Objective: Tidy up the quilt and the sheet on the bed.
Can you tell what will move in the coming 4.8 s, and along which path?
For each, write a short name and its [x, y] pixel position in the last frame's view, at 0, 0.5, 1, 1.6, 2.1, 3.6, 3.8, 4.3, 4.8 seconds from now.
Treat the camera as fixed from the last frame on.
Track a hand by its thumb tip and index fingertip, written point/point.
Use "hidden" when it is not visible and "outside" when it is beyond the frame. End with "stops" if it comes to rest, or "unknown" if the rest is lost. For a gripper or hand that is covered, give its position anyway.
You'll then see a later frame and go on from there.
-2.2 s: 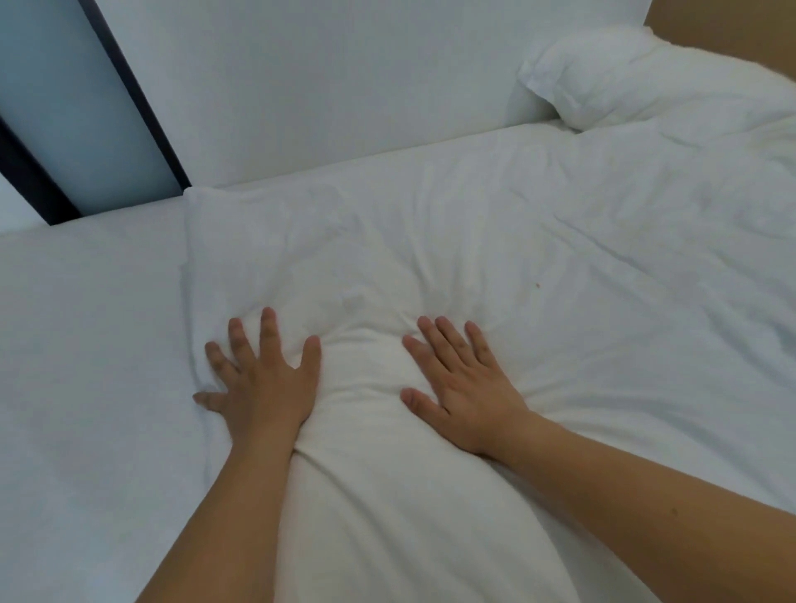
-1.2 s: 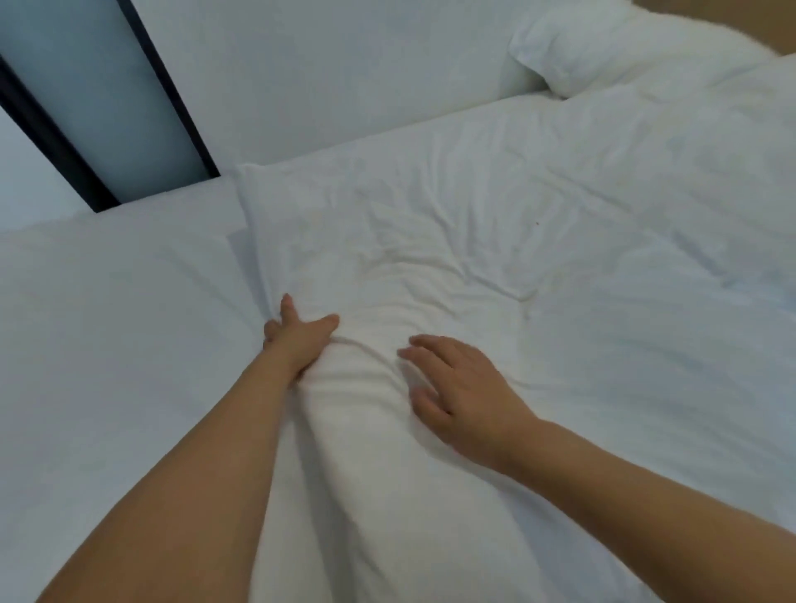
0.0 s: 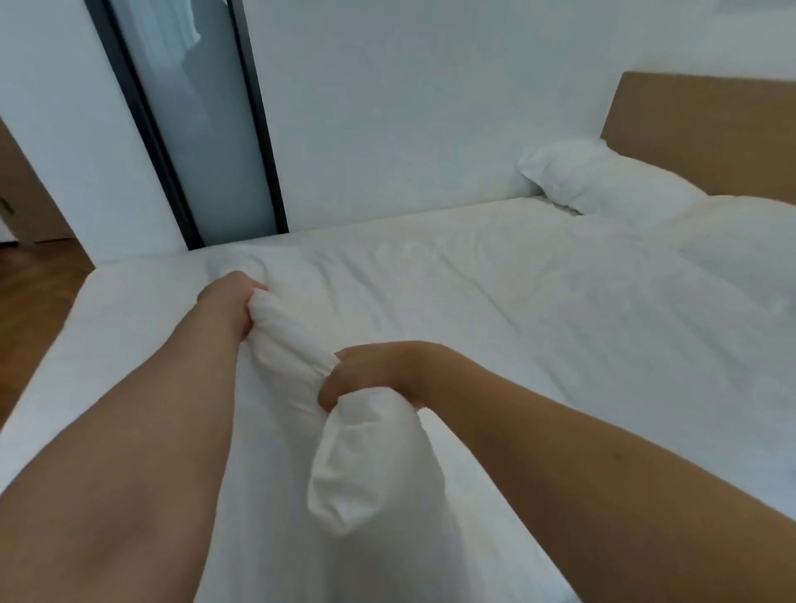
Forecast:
white quilt: [435, 398] [624, 321] [697, 330] [699, 337] [683, 334] [734, 371] [708, 361] [594, 307] [561, 264]
right hand: [334, 414]/[333, 417] [775, 240]/[769, 248] outside outside outside [711, 394]/[703, 359] [699, 374]/[695, 343] [606, 274]/[609, 252] [577, 241]/[593, 225]

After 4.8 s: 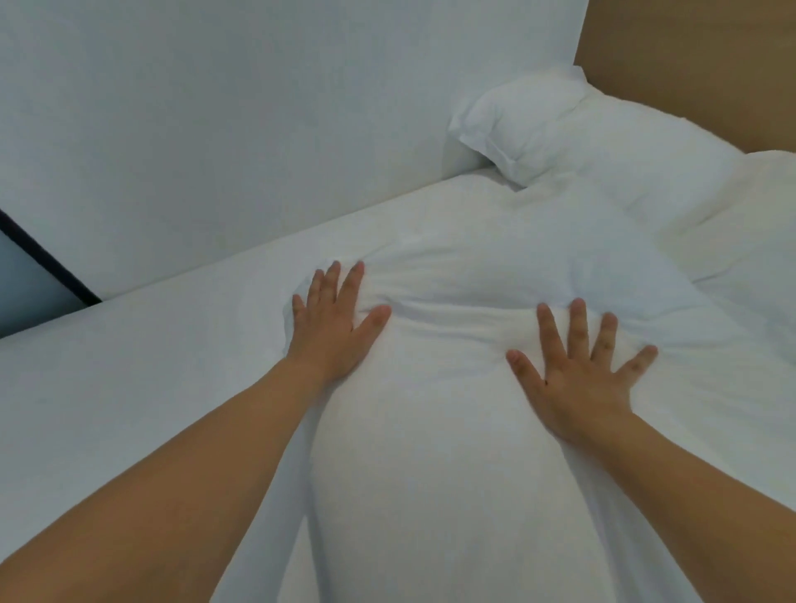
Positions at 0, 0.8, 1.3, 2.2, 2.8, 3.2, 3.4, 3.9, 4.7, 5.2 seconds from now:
white quilt: [485, 410] [497, 436] [511, 446] [510, 448] [459, 308] stops
white pillow: [746, 236] [746, 236] [746, 236] [746, 236] [746, 236] outside outside outside [253, 276] [254, 295]
left hand: [381, 306]/[357, 266] [373, 299]/[358, 309] [565, 256]/[565, 225] [549, 294]/[554, 273] outside outside outside outside [206, 316]/[207, 265] [235, 333]/[228, 305]
right hand: [516, 351]/[549, 305] [484, 265]/[507, 224] [609, 282]/[642, 304] [622, 297]/[632, 307] outside outside outside outside [313, 285]/[283, 256] [311, 323]/[296, 287]

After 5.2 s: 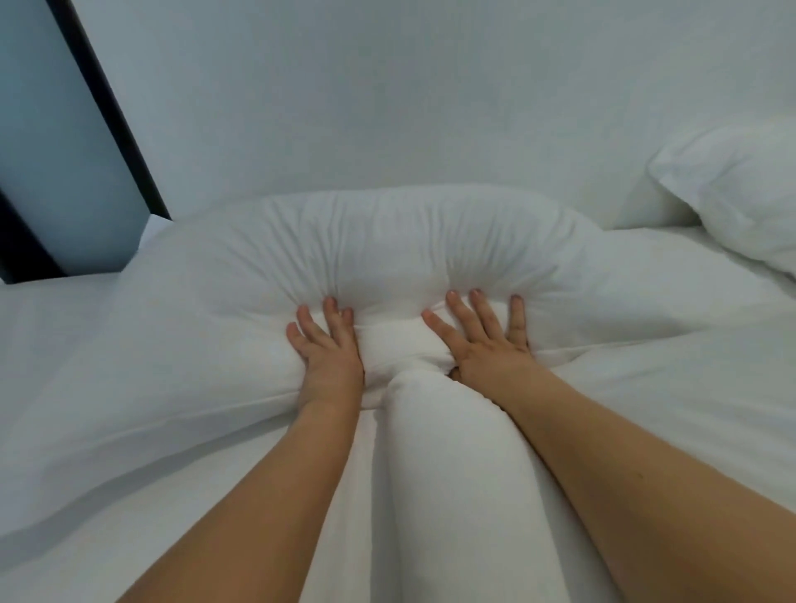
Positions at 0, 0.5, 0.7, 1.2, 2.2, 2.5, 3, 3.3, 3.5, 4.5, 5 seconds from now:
white pillow: [348, 305] [240, 347] stops
white pillow: [740, 193] [740, 193] [740, 193] [740, 193] outside outside outside outside outside [407, 146] [614, 213]
left hand: [330, 344]/[333, 304] [715, 203]/[707, 181] [787, 327]/outside [795, 284]/outside outside outside outside outside outside [406, 269]/[382, 205] outside
right hand: [436, 363]/[429, 306] outside outside outside outside outside outside outside outside [620, 287]/[597, 224] unknown

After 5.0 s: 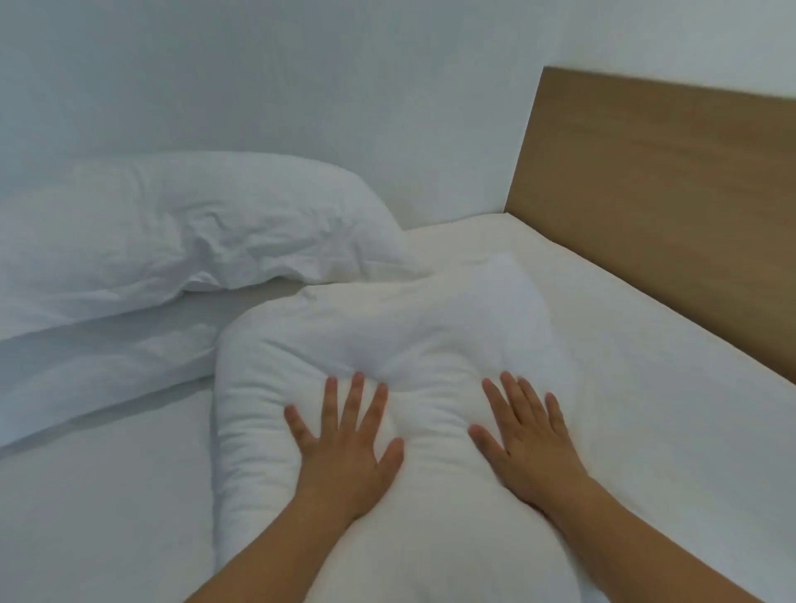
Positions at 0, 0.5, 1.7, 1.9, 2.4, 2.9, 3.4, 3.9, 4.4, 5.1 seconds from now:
white quilt: [410, 460] [410, 460] outside outside outside outside outside outside [583, 472] hidden
left hand: [398, 447]/[378, 401] [411, 418]/[391, 375] outside outside outside outside outside outside outside unknown
right hand: [477, 425]/[487, 374] [466, 414]/[477, 376] outside outside outside outside outside outside outside/[741, 570] unknown

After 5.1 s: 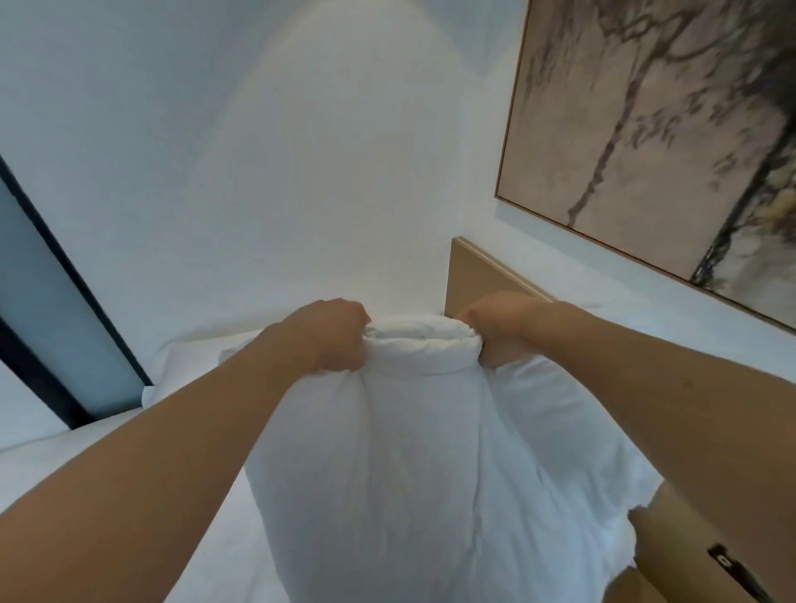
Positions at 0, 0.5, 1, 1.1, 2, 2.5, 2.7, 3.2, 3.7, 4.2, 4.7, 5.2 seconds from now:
white quilt: [429, 466] [531, 377] [539, 328] [522, 379] [527, 464] [515, 448] stops
white pillow: [205, 358] [205, 358] [205, 358] [205, 358] [205, 358] [205, 358] [205, 358] [205, 358] [205, 358] [205, 358] [205, 358] [255, 372]
left hand: [354, 354]/[359, 346] [480, 283]/[480, 284] [507, 400]/[517, 388] [511, 476]/[521, 461] [561, 558]/[545, 535] [537, 478]/[523, 458] [537, 480]/[522, 459] [498, 521]/[483, 496] [402, 528]/[387, 507] [314, 457]/[312, 430] [252, 410]/[248, 375] [248, 385]/[247, 374]
right hand: [484, 357]/[460, 348] [574, 283]/[560, 276] [591, 366]/[577, 357] [587, 437]/[574, 430] [596, 531]/[582, 509] [568, 471]/[567, 448] [566, 470]/[565, 450] [531, 513]/[525, 483] [435, 518]/[429, 492] [362, 441]/[359, 416] [301, 406]/[299, 371] [309, 383]/[306, 375]

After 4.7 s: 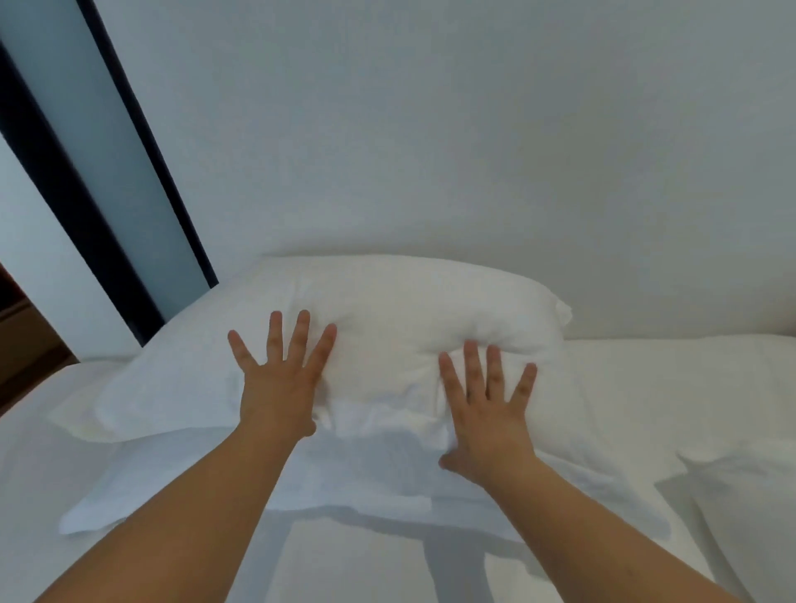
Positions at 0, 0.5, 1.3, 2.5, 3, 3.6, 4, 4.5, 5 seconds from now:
white pillow: [348, 479] [348, 479] [348, 479] [348, 479] [348, 479] [333, 424] [328, 452] hidden hidden
white pillow: [361, 348] [362, 338] [512, 462] hidden hidden hidden hidden hidden hidden
left hand: [320, 414]/[326, 323] [339, 355]/[346, 336] [371, 389]/[370, 379] unknown
right hand: [436, 447]/[450, 349] [465, 393]/[462, 372] [760, 460]/[768, 464] unknown

